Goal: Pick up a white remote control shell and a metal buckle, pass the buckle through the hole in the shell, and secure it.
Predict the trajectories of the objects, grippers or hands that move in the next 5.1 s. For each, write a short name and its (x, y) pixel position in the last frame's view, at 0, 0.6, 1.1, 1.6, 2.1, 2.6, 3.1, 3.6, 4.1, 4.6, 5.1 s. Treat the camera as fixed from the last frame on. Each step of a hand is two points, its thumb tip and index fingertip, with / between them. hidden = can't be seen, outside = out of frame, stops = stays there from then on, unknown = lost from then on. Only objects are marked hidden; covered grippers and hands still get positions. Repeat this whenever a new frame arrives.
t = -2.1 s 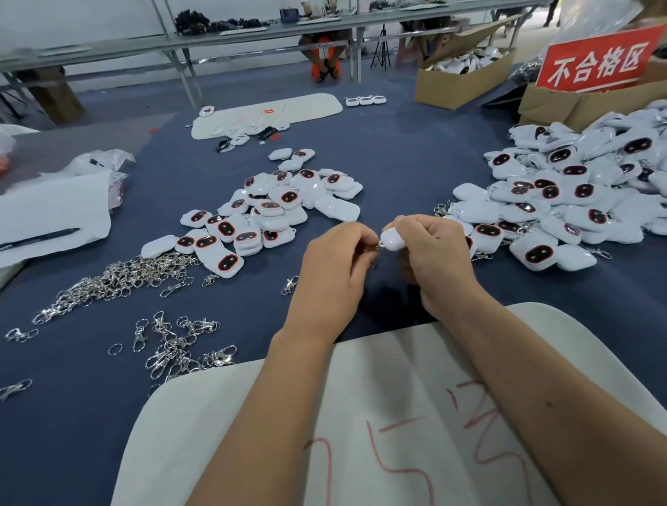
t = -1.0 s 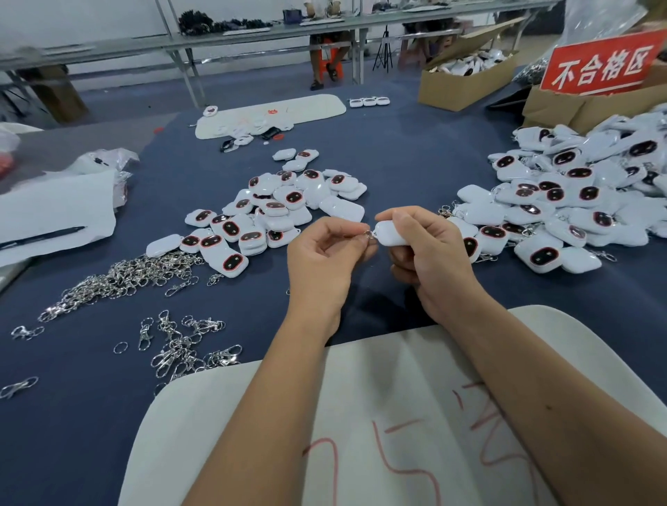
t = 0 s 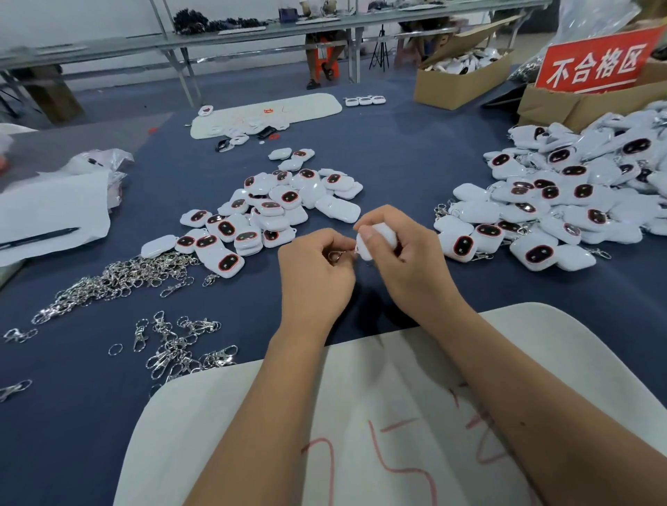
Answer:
white remote control shell: (375, 240) (382, 236) (387, 237) (381, 233) (384, 237) (383, 224) (385, 235) (390, 224) (455, 199) (434, 193) (434, 193)
metal buckle: (338, 256) (341, 241) (350, 234) (359, 227) (344, 246) (364, 224) (343, 249) (354, 232) (429, 226) hidden hidden
white remote control shell: (343, 211) (343, 211) (343, 211) (343, 211) (343, 211) (343, 211) (343, 211) (343, 211) (358, 225) (372, 239) (373, 243)
left hand: (346, 257)/(361, 250) (352, 237)/(362, 234) (357, 243)/(369, 238) (357, 235)/(356, 226) (353, 252)/(364, 250) (364, 237)/(362, 226) (355, 247)/(364, 246) (349, 238)/(346, 227) (397, 222)/(402, 213) (338, 249)/(367, 224) (331, 260)/(324, 265)
right hand: (370, 228)/(365, 238) (382, 218)/(373, 230) (387, 225)/(379, 230) (378, 222)/(371, 222) (386, 227)/(378, 228) (389, 216)/(379, 215) (387, 221)/(382, 224) (397, 214)/(392, 213) (457, 210)/(471, 187) (376, 247)/(364, 221) (363, 257)/(339, 251)

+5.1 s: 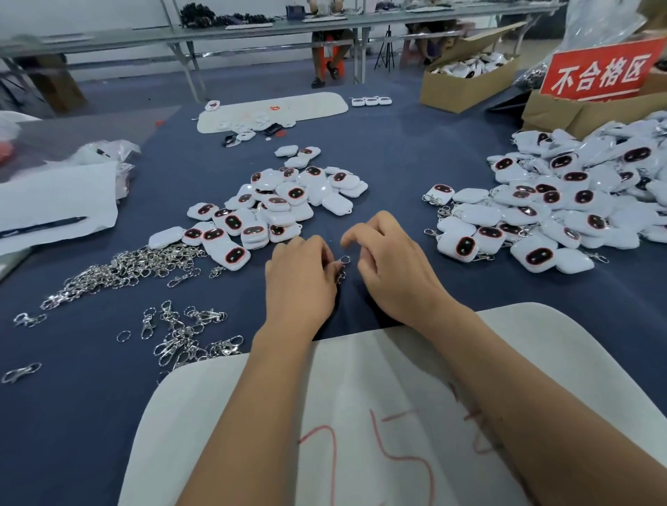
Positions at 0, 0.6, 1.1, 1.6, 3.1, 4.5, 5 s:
white remote control shell: (378, 241) (379, 247) (384, 245) (388, 244) (380, 249) (396, 241) (394, 242)
metal buckle: (342, 267) (348, 242) (349, 241) hidden (353, 244) (367, 249) (360, 248)
left hand: (336, 256)/(328, 261) (341, 238)/(340, 239) (343, 239)/(335, 233) (339, 237)/(333, 232) (340, 242)/(344, 252) (356, 241)/(362, 241) (349, 240)/(359, 245)
right hand: (367, 255)/(344, 247) (356, 244)/(349, 255) (356, 243)/(350, 234) (360, 238)/(356, 251) (359, 248)/(357, 242) (369, 237)/(364, 247) (367, 239)/(361, 246)

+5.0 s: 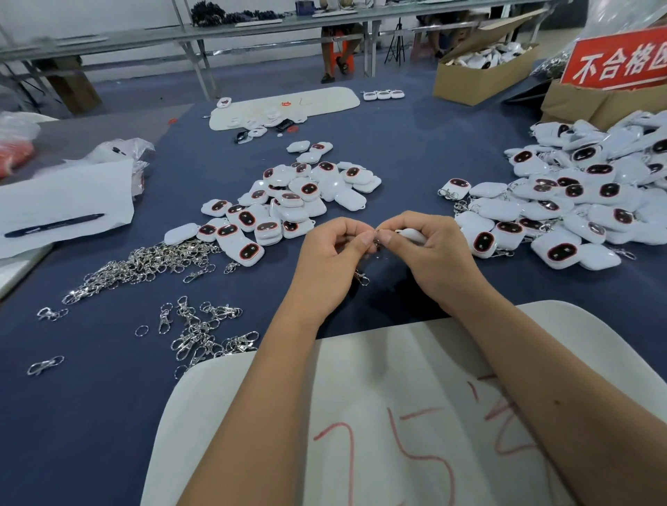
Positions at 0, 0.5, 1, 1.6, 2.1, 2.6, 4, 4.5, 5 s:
white remote control shell: (411, 237) (413, 237) (411, 235) (419, 231) (424, 228) (420, 227) (417, 236) (419, 235) (408, 230)
metal buckle: (375, 243) (377, 245) (378, 241) (383, 238) (388, 233) (378, 242) (395, 261) (408, 243) (391, 245)
left hand: (363, 235)/(374, 240) (365, 236)/(376, 241) (365, 235)/(377, 238) (366, 224)/(379, 233) (369, 221)/(382, 228) (359, 241)/(373, 244) (367, 257)/(387, 258) (392, 243)/(404, 241) (380, 233)/(391, 232)
right hand: (382, 234)/(376, 242) (384, 233)/(378, 236) (384, 235)/(379, 237) (390, 228)/(384, 233) (393, 223)/(388, 229) (410, 223)/(391, 205) (411, 210)/(411, 236) (425, 208)/(417, 235) (411, 225)/(404, 226)

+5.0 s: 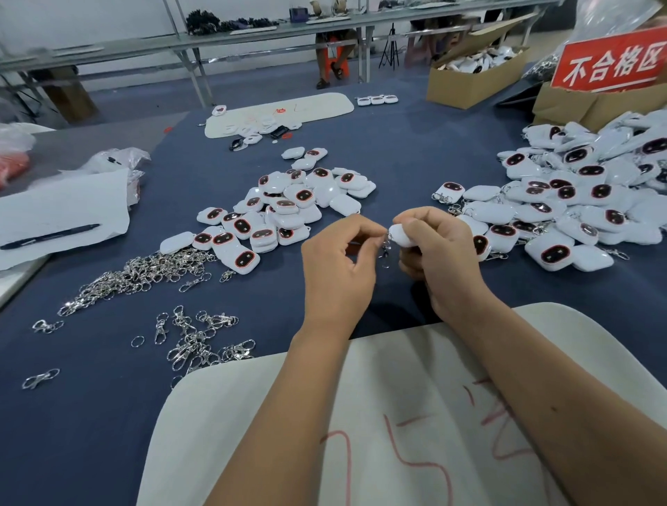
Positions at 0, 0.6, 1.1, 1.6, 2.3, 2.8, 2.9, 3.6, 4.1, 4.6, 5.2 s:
white remote control shell: (402, 235) (409, 226) (394, 226) (401, 221) (391, 224) (380, 233) (386, 227) (399, 219) (398, 225) (411, 219) (445, 219)
metal buckle: (386, 250) (382, 229) (369, 232) (376, 234) (356, 234) (350, 246) (349, 248) (366, 232) (359, 242) (376, 242) hidden
left hand: (374, 238)/(385, 238) (377, 236)/(380, 229) (357, 234)/(364, 229) (363, 236)/(371, 237) (356, 238)/(366, 232) (351, 251)/(364, 254) (355, 250)/(368, 245) (374, 239)/(363, 228) (368, 246)/(371, 240) (380, 246)/(382, 244) (304, 244)/(270, 225)
right hand: (405, 230)/(398, 231) (402, 205)/(405, 223) (377, 229)/(385, 218) (386, 220)/(392, 214) (378, 230)/(382, 216) (364, 248)/(375, 228) (371, 238)/(378, 224) (395, 211)/(388, 213) (389, 217)/(388, 222) (403, 207)/(404, 216) (382, 229)/(397, 194)

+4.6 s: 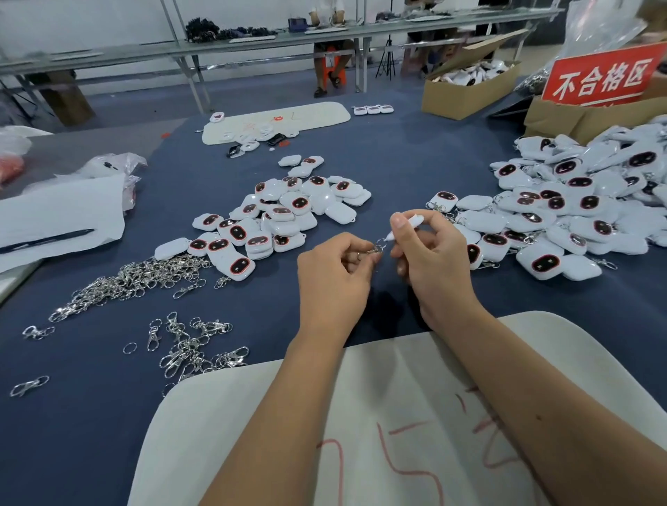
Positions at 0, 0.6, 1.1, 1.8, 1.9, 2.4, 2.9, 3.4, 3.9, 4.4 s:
white remote control shell: (404, 227) (438, 228) stops
white remote control shell: (238, 267) hidden hidden (319, 258) (317, 262) (350, 249) (382, 249) (390, 259) (393, 256) (398, 250)
metal buckle: hidden hidden hidden hidden hidden (314, 268) (327, 269) (341, 270) (356, 272) (369, 259)
left hand: (374, 254)/(376, 252) (299, 252)/(265, 232) (312, 255)/(316, 237) (313, 265)/(303, 253) (298, 269)/(305, 257) (305, 262)/(304, 267) (316, 262)/(318, 261) (349, 255)/(342, 248) (352, 257)/(345, 247) (360, 255)/(362, 253)
right hand: (397, 216)/(398, 225) (377, 238)/(391, 203) (325, 249)/(316, 221) (352, 254)/(334, 230) (336, 266)/(302, 254) (364, 232)/(351, 232) (367, 254)/(363, 247) (359, 259)/(348, 245) (360, 249)/(358, 258) (370, 243)/(369, 255)

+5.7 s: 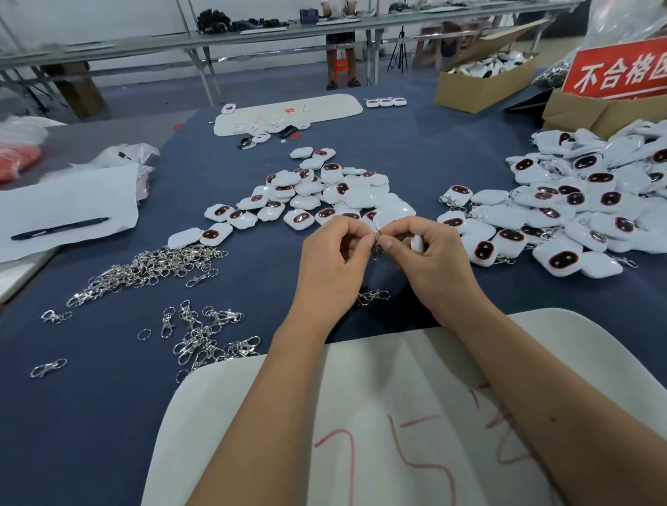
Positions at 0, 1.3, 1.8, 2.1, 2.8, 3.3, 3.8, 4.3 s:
white remote control shell: (416, 243) (410, 247) (412, 247) (408, 251) (422, 239) (419, 222) (412, 231) (411, 232)
metal buckle: (376, 249) (375, 250) (373, 249) (375, 248) (375, 249) (392, 268) stops
left hand: (367, 239)/(370, 243) (358, 241)/(366, 251) (361, 238)/(367, 249) (358, 244)/(367, 254) (360, 234)/(367, 242) (377, 252)/(382, 260) (375, 251)/(386, 259) (370, 255)/(382, 258)
right hand: (381, 240)/(379, 243) (385, 242)/(378, 245) (385, 240)/(382, 245) (391, 237)/(385, 247) (387, 222)/(389, 240) (410, 216)/(411, 216) (401, 227)/(416, 229) (400, 228)/(424, 231)

